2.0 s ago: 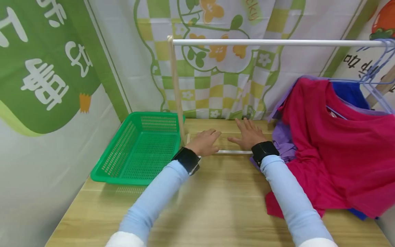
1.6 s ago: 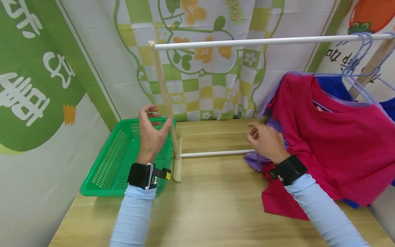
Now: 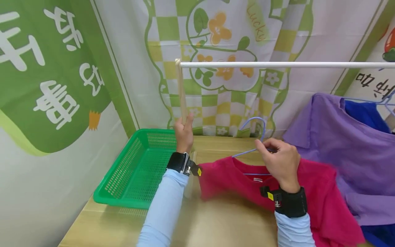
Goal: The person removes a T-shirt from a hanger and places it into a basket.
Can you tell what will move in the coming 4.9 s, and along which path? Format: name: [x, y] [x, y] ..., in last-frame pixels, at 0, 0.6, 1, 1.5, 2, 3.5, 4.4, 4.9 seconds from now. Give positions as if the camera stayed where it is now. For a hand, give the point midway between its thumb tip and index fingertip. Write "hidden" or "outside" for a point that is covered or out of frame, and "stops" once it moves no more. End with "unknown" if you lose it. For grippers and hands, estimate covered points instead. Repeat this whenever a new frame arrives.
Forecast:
red T-shirt: [302, 191] [272, 189] [274, 188] [275, 185] [272, 184] [268, 194] [258, 206] [255, 213]
light blue wire hanger: [262, 156] [267, 158] [279, 155] [294, 152] [296, 149] [267, 102] [264, 108] [264, 108]
left hand: [186, 121] [214, 141] [230, 161] [223, 157] [223, 158] [225, 159] [236, 163] [242, 198]
right hand: [253, 144] [256, 149] [266, 147] [286, 146] [298, 139] [259, 91] [256, 200] [255, 208]

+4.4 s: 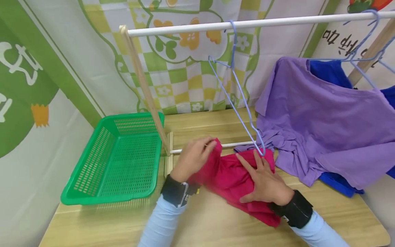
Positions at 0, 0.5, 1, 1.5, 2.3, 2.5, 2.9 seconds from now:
red T-shirt: [235, 180] [233, 185] [196, 177] [120, 149] [112, 165] stops
left hand: [210, 142] [220, 173] [181, 154] [114, 148] [158, 90] [153, 94] unknown
right hand: [232, 175] [232, 181] [190, 166] [126, 150] [221, 152] [286, 96] unknown

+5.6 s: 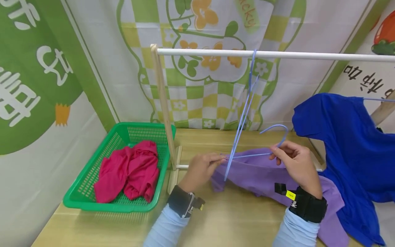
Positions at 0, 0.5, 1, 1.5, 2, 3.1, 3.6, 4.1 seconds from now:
purple T-shirt: [272, 177] [274, 176] [279, 177] [280, 177] [281, 179] [287, 187] [274, 181] [273, 184]
light blue wire hanger: [275, 156] [290, 159] [300, 158] [307, 159] [312, 160] [238, 147] [273, 156] [326, 134]
left hand: [220, 159] [215, 155] [222, 160] [215, 160] [225, 174] [234, 189] [232, 179] [227, 175]
right hand: [264, 150] [283, 151] [297, 149] [308, 148] [313, 150] [238, 135] [269, 140] [321, 111]

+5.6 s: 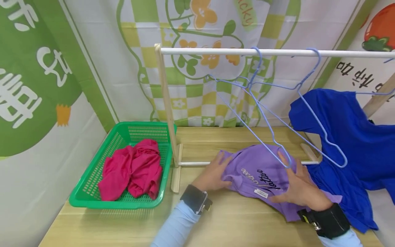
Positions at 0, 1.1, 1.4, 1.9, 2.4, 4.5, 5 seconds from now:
purple T-shirt: [265, 177] [249, 190] [226, 176] [153, 141] [138, 144] [136, 153] [136, 153]
left hand: [227, 168] [223, 187] [208, 171] [141, 146] [128, 138] [172, 107] [172, 107]
right hand: [266, 174] [236, 184] [221, 176] [161, 130] [139, 146] unknown

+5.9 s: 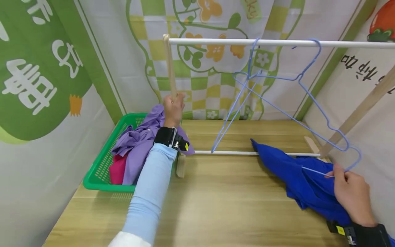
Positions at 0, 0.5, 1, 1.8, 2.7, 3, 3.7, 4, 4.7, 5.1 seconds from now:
blue T-shirt: [312, 184] [292, 182] [267, 188] [263, 172] [267, 169] [267, 168] [256, 171] [252, 171] [275, 174] [251, 173]
light blue wire hanger: [332, 177] [304, 187] [261, 159] [270, 149] [289, 150] [286, 147] [252, 147] [247, 145] [236, 147] [248, 152]
left hand: [178, 99] [176, 111] [219, 154] [221, 156] [212, 155] [209, 157] [230, 165] [236, 169] [241, 176] [233, 170]
right hand: [323, 170] [295, 179] [251, 149] [259, 142] [282, 144] [281, 140] [249, 132] [243, 130] [235, 134] [246, 136]

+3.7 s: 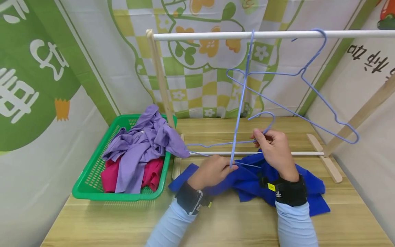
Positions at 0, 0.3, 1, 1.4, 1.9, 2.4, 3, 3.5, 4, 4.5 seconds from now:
blue T-shirt: [253, 182] [249, 182] [276, 184] [249, 182] [256, 177] [254, 178] [252, 179] stops
light blue wire hanger: [250, 151] [245, 150] [232, 154] [245, 160] [284, 157] [301, 144] [285, 88] [288, 78] [277, 89] [278, 97]
left hand: [228, 169] [234, 172] [240, 180] [231, 173] [216, 160] [214, 160] [215, 160] [215, 160] [215, 160] [218, 164]
right hand: [247, 134] [241, 132] [230, 138] [243, 140] [277, 136] [291, 125] [273, 71] [281, 57] [267, 72] [256, 155]

